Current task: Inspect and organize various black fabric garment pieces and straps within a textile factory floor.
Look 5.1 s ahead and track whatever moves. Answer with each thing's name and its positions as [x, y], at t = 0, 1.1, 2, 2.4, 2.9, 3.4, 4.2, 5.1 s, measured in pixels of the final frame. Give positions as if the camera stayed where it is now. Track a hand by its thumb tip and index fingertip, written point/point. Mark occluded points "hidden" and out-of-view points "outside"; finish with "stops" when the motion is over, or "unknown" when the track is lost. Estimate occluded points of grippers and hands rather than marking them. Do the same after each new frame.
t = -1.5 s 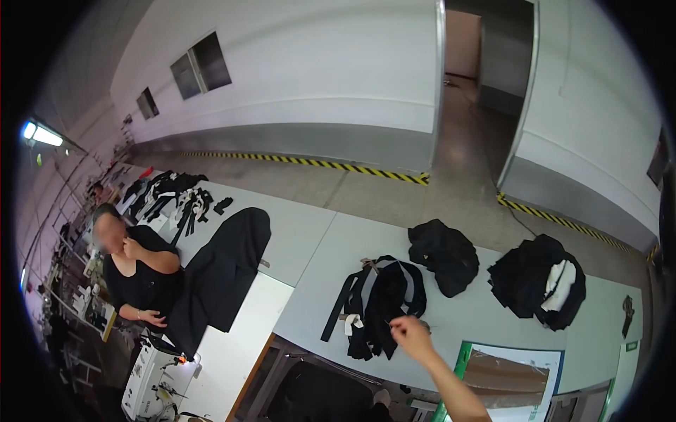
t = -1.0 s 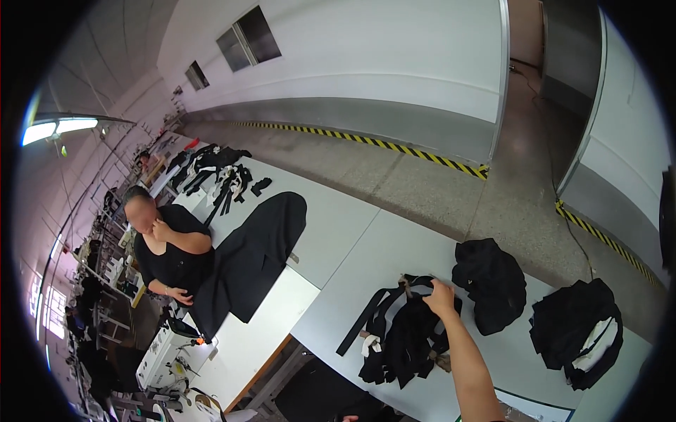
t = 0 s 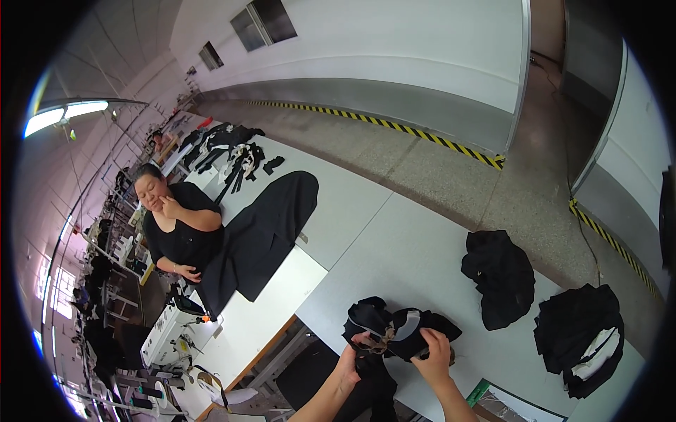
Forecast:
bundle of black and gray fabric strips: [401, 329] [386, 326] [397, 326] stops
black fabric garment piece: hidden [334, 342] [333, 339] [331, 399] hidden hidden outside outside
thin black fabric straps: hidden [302, 318] [300, 288] [350, 361] hidden hidden outside outside
brown fabric tie strip: [375, 341] [328, 311] [341, 283] [375, 296] [375, 296] [375, 296] hidden hidden
left hand: [365, 333]/[377, 337] [314, 309]/[332, 310] [313, 282]/[314, 294] [299, 379]/[311, 374] unknown
right hand: [412, 352]/[422, 333] [439, 349]/[450, 329] [466, 362]/[482, 330] [455, 380]/[472, 361] [450, 367]/[467, 343] [395, 414]/[409, 401] outside [247, 410]/[244, 409]

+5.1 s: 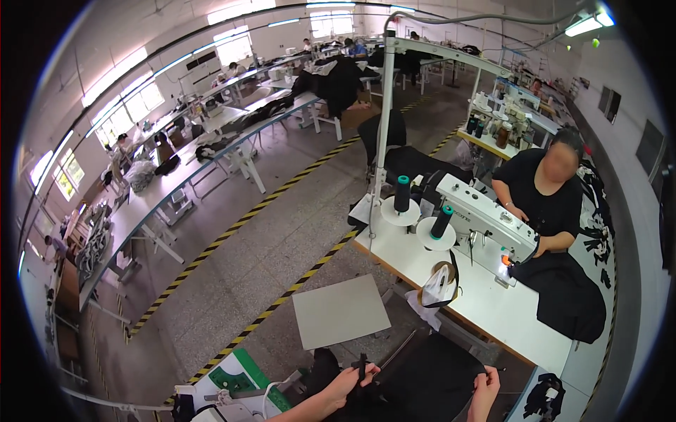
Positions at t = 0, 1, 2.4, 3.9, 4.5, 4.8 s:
black fabric garment piece: [364, 399] [337, 372] [168, 239] hidden hidden hidden
thin black fabric straps: [362, 366] [349, 340] [193, 241] hidden hidden hidden
left hand: [372, 364]/[378, 373] [351, 339]/[364, 347] [203, 236]/[211, 240] [121, 316]/[123, 317] [83, 341]/[87, 344] [72, 357]/[75, 360]
right hand: [482, 372]/[481, 368] [498, 352]/[485, 356] [279, 216]/[277, 227] [130, 315]/[132, 319] [94, 341]/[95, 343] [90, 348]/[92, 349]

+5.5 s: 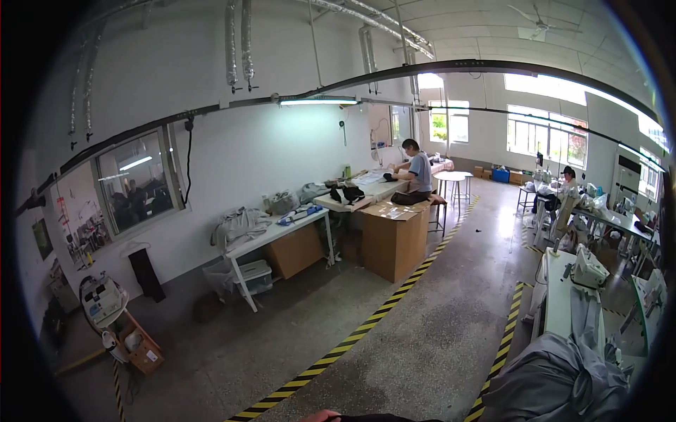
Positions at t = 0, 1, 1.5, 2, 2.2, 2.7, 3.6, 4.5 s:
black fabric garment piece: [370, 418] [420, 258] [406, 212] [383, 190] [377, 180] stops
thin black fabric straps: hidden hidden [435, 232] [456, 204] hidden hidden [381, 153] [380, 172]
left hand: outside/[338, 417] [408, 244]/[410, 241] [400, 194]/[401, 190] [381, 167]/[381, 170] [373, 160]/[374, 161] [420, 179]/[420, 180] [368, 157]/[367, 160] [449, 284]/[451, 286]
right hand: outside [427, 242]/[431, 243] [453, 219]/[451, 219] [454, 196]/[451, 197] [454, 193]/[453, 195] [430, 181]/[431, 182] [426, 187]/[424, 188] [420, 207]/[419, 213]

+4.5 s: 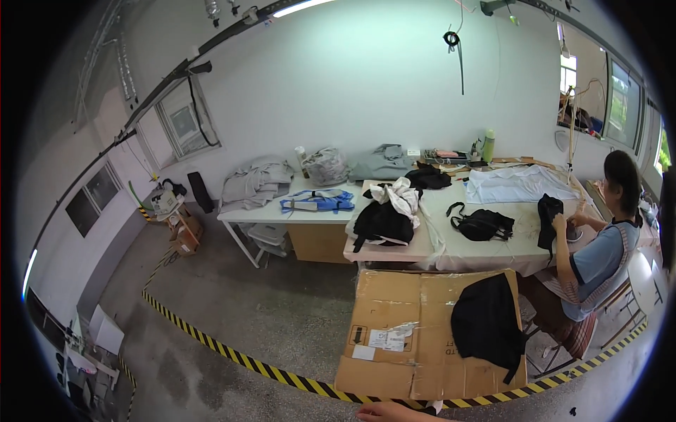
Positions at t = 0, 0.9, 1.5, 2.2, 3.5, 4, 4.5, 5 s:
right hand: [360, 418]/[360, 414] [213, 384]/[216, 388] [149, 383]/[156, 384] [112, 373]/[114, 372] unknown

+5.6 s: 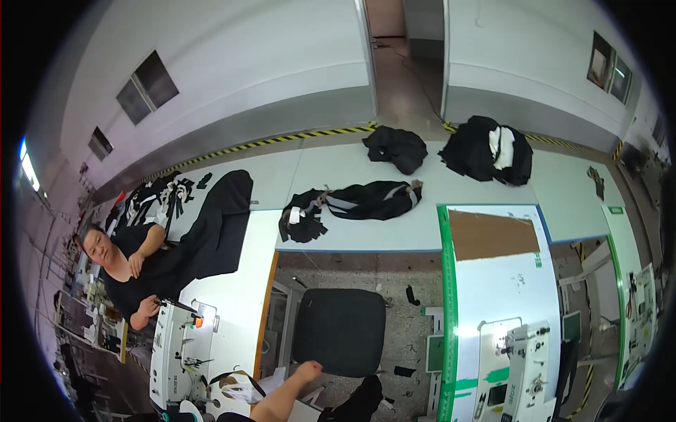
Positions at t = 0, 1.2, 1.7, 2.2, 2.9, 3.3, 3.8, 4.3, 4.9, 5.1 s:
brown fabric tie strip: [322, 198] [322, 198] [330, 192] [331, 196] [331, 208] [337, 211] [327, 199] [328, 180] [337, 113] [378, 114]
left hand: [316, 370]/[318, 371] [273, 293]/[263, 292] [327, 221]/[322, 212] [330, 225]/[323, 215] [334, 220]/[326, 210] [337, 214]/[330, 206] [342, 217]/[341, 210] [347, 223]/[347, 220] [340, 234]/[338, 220] [361, 226]/[365, 212]
right hand: outside [330, 212]/[333, 212] [347, 196]/[345, 203] [338, 205]/[339, 211] [338, 211]/[345, 210] [340, 214]/[346, 215] [338, 196]/[345, 203] [341, 168]/[345, 179] [375, 100]/[368, 109] [423, 97]/[418, 108]

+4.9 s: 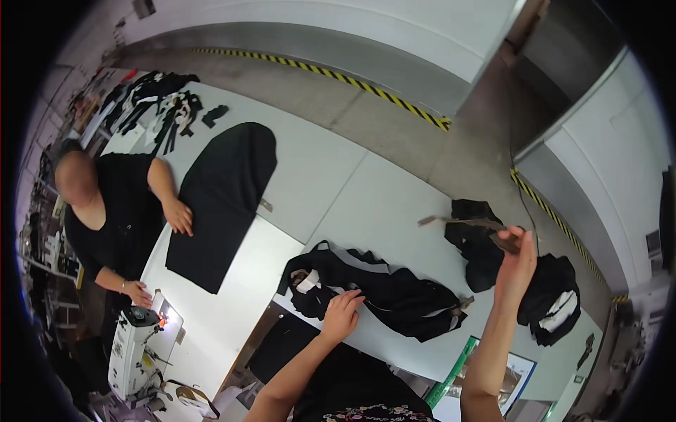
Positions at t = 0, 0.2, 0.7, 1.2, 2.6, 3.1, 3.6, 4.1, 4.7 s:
bundle of black and gray fabric strips: [375, 292] [375, 292] [375, 292] [370, 289] [396, 244] [378, 177] [358, 162] [278, 127] [332, 191]
brown fabric tie strip: [477, 225] [517, 266] hidden hidden [436, 339] stops
left hand: [355, 313]/[363, 298] [384, 319]/[398, 308] [421, 339]/[433, 332] [441, 308]/[444, 314] [457, 202]/[479, 189] outside unknown
right hand: [530, 236]/[510, 232] [570, 296]/[554, 298] [455, 318]/[463, 317] [442, 318]/[456, 314] [409, 284]/[420, 239] [381, 279]/[380, 263] [400, 311]/[392, 287] [364, 266]/[383, 230] [487, 299]/[500, 288]

